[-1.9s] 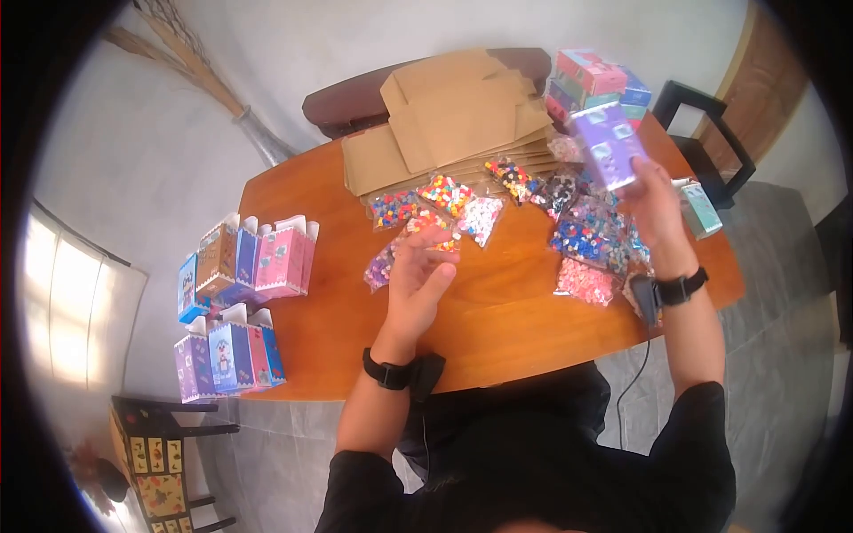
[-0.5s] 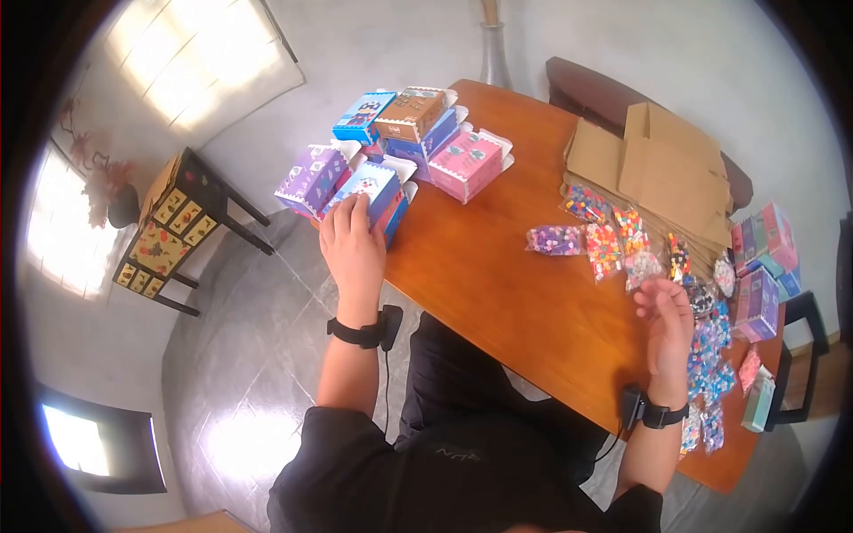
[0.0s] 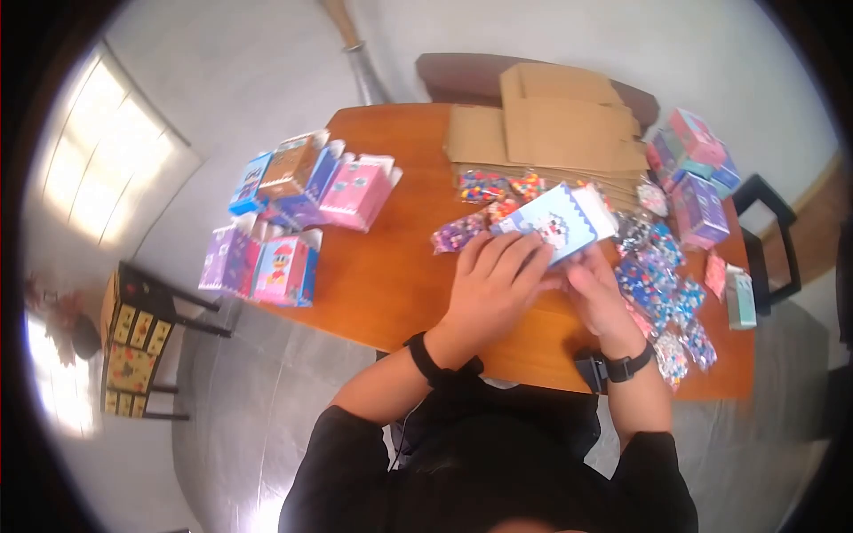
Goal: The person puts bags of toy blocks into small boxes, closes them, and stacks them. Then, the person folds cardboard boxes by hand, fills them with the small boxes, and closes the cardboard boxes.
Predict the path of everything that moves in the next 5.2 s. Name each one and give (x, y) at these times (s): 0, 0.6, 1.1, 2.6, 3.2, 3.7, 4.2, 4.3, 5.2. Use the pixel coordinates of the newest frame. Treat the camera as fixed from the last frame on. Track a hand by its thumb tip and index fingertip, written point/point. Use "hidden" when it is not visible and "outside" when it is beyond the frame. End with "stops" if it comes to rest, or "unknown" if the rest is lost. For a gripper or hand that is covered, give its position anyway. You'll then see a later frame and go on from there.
pale blue small box with indigo lid: (557, 224) (568, 265) (566, 269) (562, 267) (553, 279) (554, 266) (564, 266) stops
bag of blue, red and white blocks: (634, 277) (634, 277) (634, 277) (624, 273) (568, 248) (575, 258) (562, 266) (562, 266) hidden
left hand: (526, 279)/(542, 252) (543, 285)/(555, 260) (540, 293)/(544, 264) (537, 284)/(532, 247) (542, 284)/(539, 232) (538, 285)/(541, 245) (540, 259)/(535, 205) (542, 260)/(543, 214) (547, 281)/(558, 257)
right hand: (571, 268)/(558, 232) (566, 266)/(569, 243) (564, 270)/(570, 252) (620, 290)/(635, 250) (547, 263)/(593, 240) (569, 267)/(591, 245) (587, 258)/(586, 219) (589, 256)/(579, 224) (581, 281)/(581, 269)

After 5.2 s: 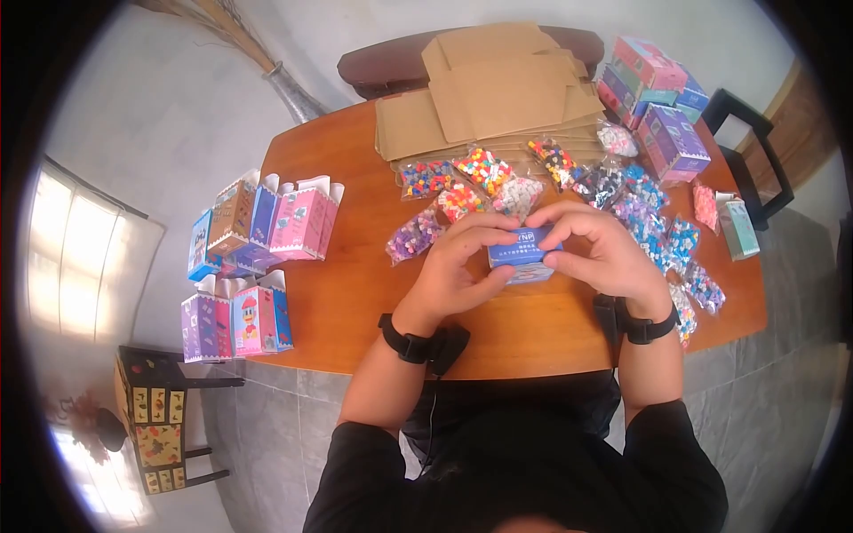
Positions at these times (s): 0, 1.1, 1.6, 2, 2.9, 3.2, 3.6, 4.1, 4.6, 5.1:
pale blue small box with indigo lid: (524, 256) (522, 254) (505, 234) (642, 119) (682, 131) stops
pink small box with duck picture: (252, 321) (252, 321) (252, 321) (252, 321) (252, 321) (252, 321) (252, 321) (255, 315) (507, 211) (527, 233)
left hand: (511, 271)/(516, 242) (514, 278)/(510, 220) (501, 243)/(468, 183) (467, 215)/(458, 187) (480, 221)/(476, 207) (478, 218)/(475, 206) (314, 280)/(281, 267) (278, 340)/(245, 326) (498, 273)/(493, 232) (510, 256)/(496, 208)
right hand: (549, 263)/(547, 250) (548, 257)/(547, 242) (540, 267)/(536, 211) (688, 138)/(676, 150) (721, 138)/(737, 147) (548, 183)/(536, 188) (536, 203)/(528, 208) (530, 207)/(522, 213) (520, 238)/(508, 208) (532, 237)/(526, 206)

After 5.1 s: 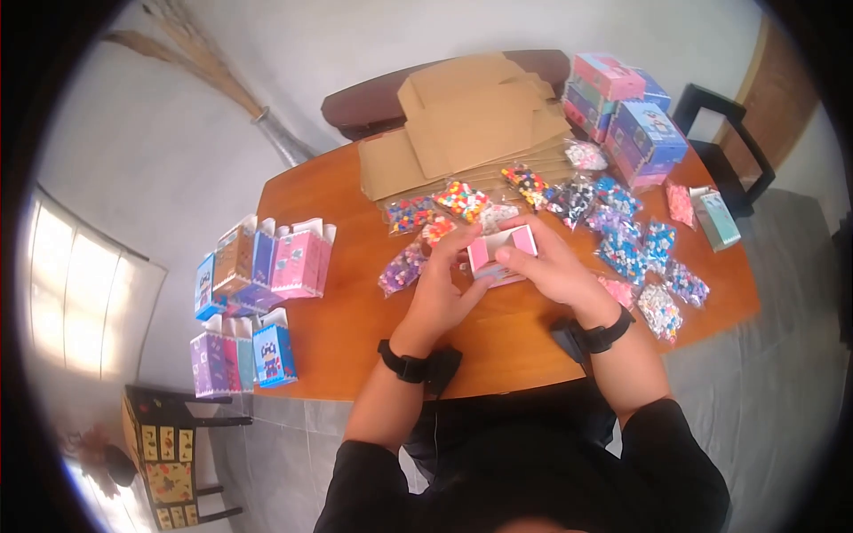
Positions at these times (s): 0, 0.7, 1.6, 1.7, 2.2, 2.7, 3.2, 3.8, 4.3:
pink small box with duck picture: (503, 256) (502, 264) (505, 267) (506, 267) (512, 280) (512, 274) (503, 277) (507, 274) (540, 248)
small bag of salmon-pink blocks: (680, 203) (680, 203) (681, 212) (647, 209) (503, 252) (500, 271) (500, 271) hidden hidden
left hand: (489, 278)/(470, 237) (490, 289)/(469, 254) (488, 285)/(467, 250) (485, 287)/(469, 251) (492, 293)/(474, 251) (494, 300)/(467, 224) (480, 266)/(497, 244) (495, 287)/(500, 264) (479, 293)/(428, 210)
right hand: (505, 259)/(499, 231) (537, 240)/(532, 222) (689, 208)/(691, 207) (669, 209)/(662, 202) (533, 237)/(513, 226) (531, 245)/(525, 220) (521, 259)/(514, 244) (524, 287)/(517, 249) (555, 281)/(556, 230)

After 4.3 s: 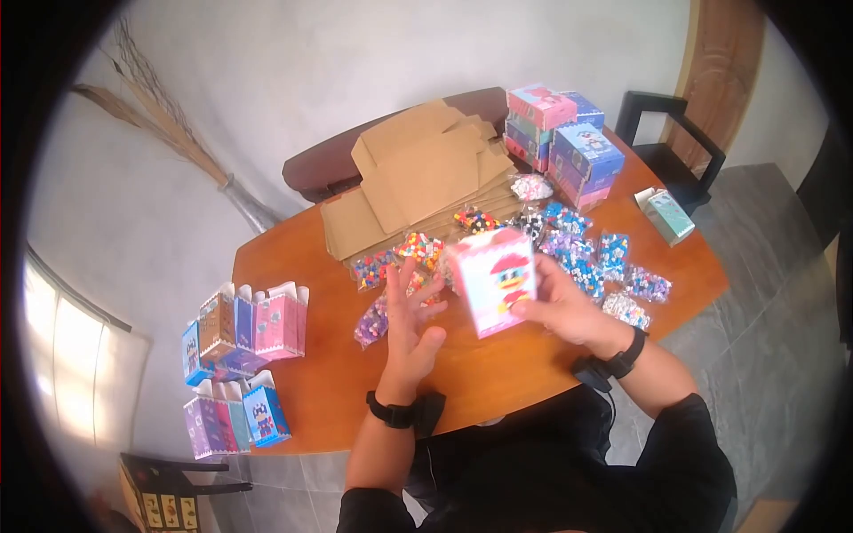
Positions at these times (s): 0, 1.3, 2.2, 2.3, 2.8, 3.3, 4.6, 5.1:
pink small box with duck picture: (496, 281) (579, 101) stops
bright blue small box: (265, 413) (265, 413) (271, 416) (269, 417) (444, 293) (460, 317) (473, 317) (456, 309)
bag of pink and white blocks: (559, 310) (559, 310) (559, 310) (559, 310) (559, 310) (559, 310) (559, 310) (542, 321)
left hand: (442, 331)/(388, 263) (472, 331)/(465, 308) (293, 432)/(267, 434) (289, 426)/(265, 432) (453, 338)/(402, 293) (454, 338)/(457, 301) (470, 343)/(451, 313) (454, 326)/(426, 291)
right hand: (512, 308)/(506, 262) (628, 62)/(627, 63) (465, 277)/(458, 280) (463, 280)/(454, 282) (453, 322)/(440, 272) (458, 316)/(447, 292) (479, 315)/(471, 291) (532, 297)/(532, 267)

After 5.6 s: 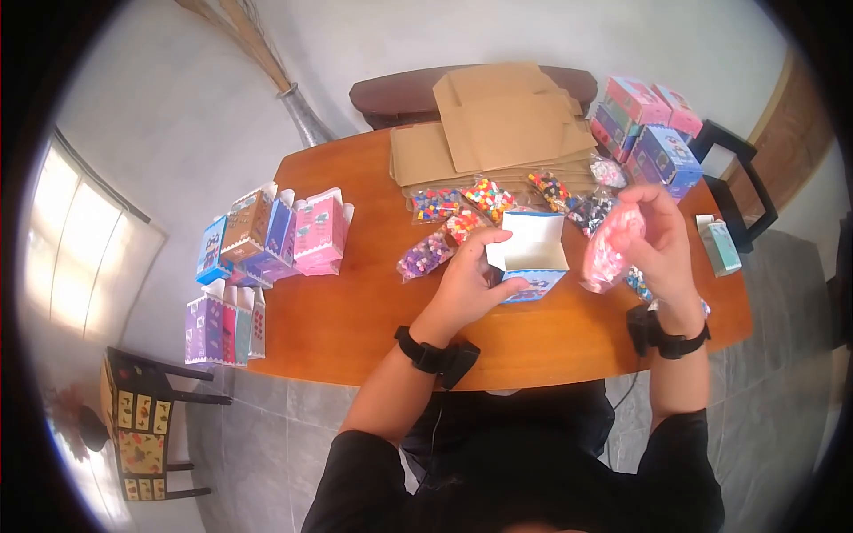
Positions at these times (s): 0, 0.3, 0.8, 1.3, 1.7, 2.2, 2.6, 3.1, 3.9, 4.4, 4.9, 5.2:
bright blue small box: (532, 263) (527, 267) (525, 260) (526, 267) (531, 269) (533, 266) (532, 267) (531, 268) (686, 124) (675, 141) stops
bag of pink and white blocks: (612, 248) (548, 237) (525, 263) (525, 263) (525, 263) hidden hidden hidden hidden hidden hidden hidden
left hand: (522, 285)/(507, 235) (522, 287)/(509, 236) (516, 286)/(504, 234) (496, 257)/(499, 212) (518, 270)/(518, 225) (518, 274)/(512, 237) (512, 267)/(511, 240) (519, 280)/(523, 260) (496, 252)/(486, 220) (496, 252)/(492, 230) (479, 238)/(471, 222) (308, 293)/(282, 287)
right hand: (614, 245)/(621, 199) (538, 235)/(567, 214) (545, 257)/(543, 221) (546, 256)/(537, 222) (554, 234)/(546, 241) (544, 264)/(539, 255) (543, 260)/(538, 250) (546, 268)/(541, 261) (714, 146)/(701, 145) (697, 143)/(690, 151) (578, 203)/(569, 194) (549, 225)/(542, 225)

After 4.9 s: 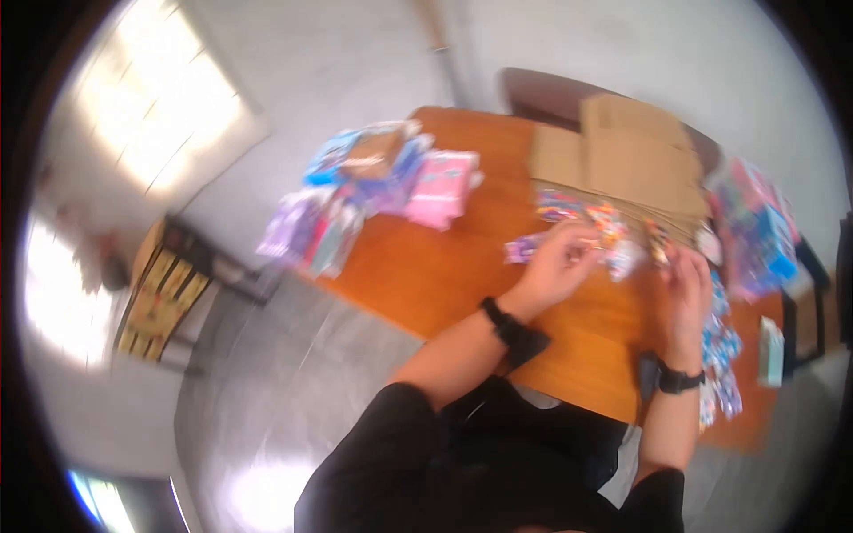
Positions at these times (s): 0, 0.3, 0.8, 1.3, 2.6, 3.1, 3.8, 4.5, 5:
purple small box with white scalloped trim: (291, 227) (291, 227) (294, 223) (602, 250) (629, 293) (629, 291) (630, 297) (629, 292) (622, 295)
bag of black, white and pink blocks: hidden hidden hidden hidden (683, 279) (712, 260) (656, 285) (635, 285) hidden
left hand: (595, 252)/(595, 235) (432, 231)/(415, 215) (302, 252)/(264, 239) (573, 293)/(566, 213) (607, 306)/(624, 257) (609, 305)/(624, 258) (608, 306)/(624, 258) (614, 298)/(615, 227) (610, 283)/(621, 259)
right hand: (686, 259)/(680, 248) (654, 268)/(647, 265) (650, 268)/(639, 261) (630, 303)/(625, 258) (669, 294)/(699, 269) (708, 273)/(716, 262) (680, 295)/(678, 273) (660, 282)/(660, 253) (645, 293)/(647, 280)

